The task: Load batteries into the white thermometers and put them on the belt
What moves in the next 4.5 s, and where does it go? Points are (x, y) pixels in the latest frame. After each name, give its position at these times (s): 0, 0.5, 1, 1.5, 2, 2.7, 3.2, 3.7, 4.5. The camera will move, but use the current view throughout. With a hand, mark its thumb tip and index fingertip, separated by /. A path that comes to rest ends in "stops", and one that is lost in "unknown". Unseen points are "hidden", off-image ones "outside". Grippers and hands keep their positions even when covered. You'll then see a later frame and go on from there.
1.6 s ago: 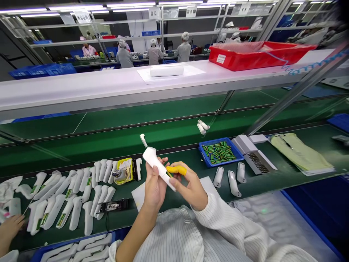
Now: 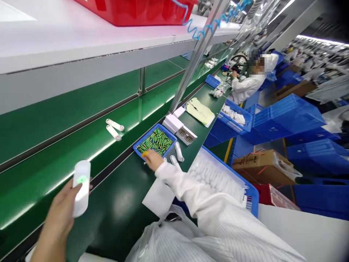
white thermometer: (81, 188) (69, 167) (51, 183) stops
white thermometer: (113, 132) (113, 132) (95, 145) outside hidden hidden hidden hidden hidden
pair of green batteries: hidden hidden hidden (126, 184) outside hidden hidden outside hidden
left hand: (86, 180)/(84, 172) (88, 160)/(80, 152) (102, 154)/(99, 153) (18, 244)/(43, 215) outside unknown
right hand: (145, 157)/(143, 158) (155, 142)/(158, 140) (153, 139)/(154, 141) (128, 182)/(125, 179) unknown

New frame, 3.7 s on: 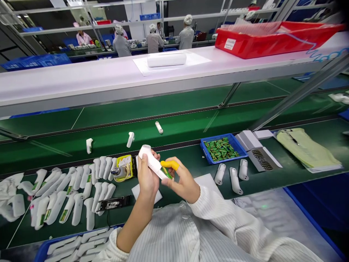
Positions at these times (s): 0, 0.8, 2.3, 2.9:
white thermometer: (154, 164) (160, 156) (149, 136) (149, 136)
white thermometer: (159, 127) (159, 127) (143, 126) (159, 149)
pair of green batteries: hidden hidden (207, 142) (168, 167)
left hand: (145, 152)/(149, 151) (153, 159)/(164, 154) (138, 129)/(135, 127) (149, 138)/(156, 135)
right hand: (160, 180)/(161, 167) (173, 168)/(168, 172) (206, 142)/(205, 142) (166, 173)/(167, 170)

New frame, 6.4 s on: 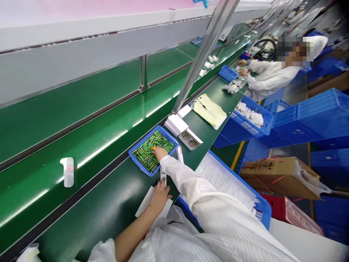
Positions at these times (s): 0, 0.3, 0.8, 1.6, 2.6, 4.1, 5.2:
white thermometer: (163, 177) (165, 179) (94, 250) outside outside (81, 170) (57, 173)
white thermometer: (178, 165) (178, 165) (178, 165) (178, 165) (178, 165) (178, 165) (160, 181)
left hand: (169, 193)/(170, 188) (161, 190)/(164, 185) outside/(46, 258) unknown
right hand: (152, 154)/(153, 151) (156, 149)/(157, 147) (142, 238)/(141, 216) unknown

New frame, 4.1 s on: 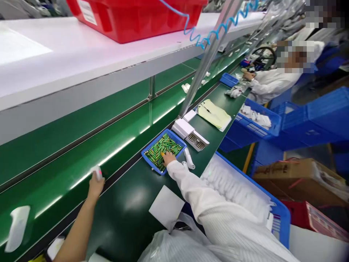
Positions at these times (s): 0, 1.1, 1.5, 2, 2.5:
white thermometer: (97, 172) (76, 175) stops
white thermometer: (185, 166) (171, 181) (124, 214) (105, 247) (100, 251)
pair of green batteries: hidden (190, 176) outside outside outside
left hand: (105, 176)/(102, 170) (177, 184)/(175, 176) (86, 227)/(105, 210) unknown
right hand: (160, 161)/(161, 156) (190, 167)/(188, 169) outside outside unknown

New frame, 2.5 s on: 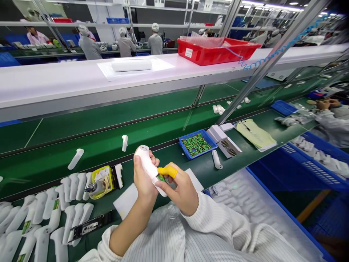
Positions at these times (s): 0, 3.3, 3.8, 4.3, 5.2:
white thermometer: (151, 170) hidden hidden (124, 146) (124, 146)
white thermometer: (216, 159) (220, 155) hidden hidden (168, 167)
pair of green batteries: hidden hidden hidden (209, 150) (177, 172)
left hand: (138, 153)/(146, 151) (220, 164)/(218, 160) unknown

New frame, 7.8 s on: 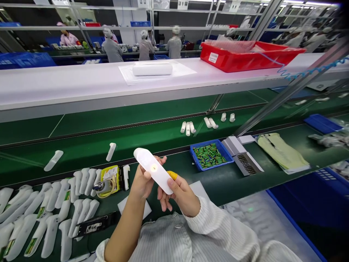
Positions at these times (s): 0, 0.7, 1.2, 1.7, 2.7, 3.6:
white thermometer: (154, 170) (168, 149) (151, 140) stops
white thermometer: (183, 127) (183, 127) (183, 127) (199, 101) (150, 178) (131, 193)
pair of green batteries: hidden hidden hidden hidden (177, 187) (145, 201)
left hand: (150, 172)/(158, 162) (165, 177)/(165, 179) (171, 146)/(172, 144) (172, 135)/(172, 135) (143, 157)/(147, 148) (122, 170)/(127, 160)
right hand: (168, 177)/(160, 183) (170, 150)/(172, 150) (200, 158)/(202, 152) (198, 159)/(196, 160) (175, 173)/(170, 175) (155, 199)/(154, 192)

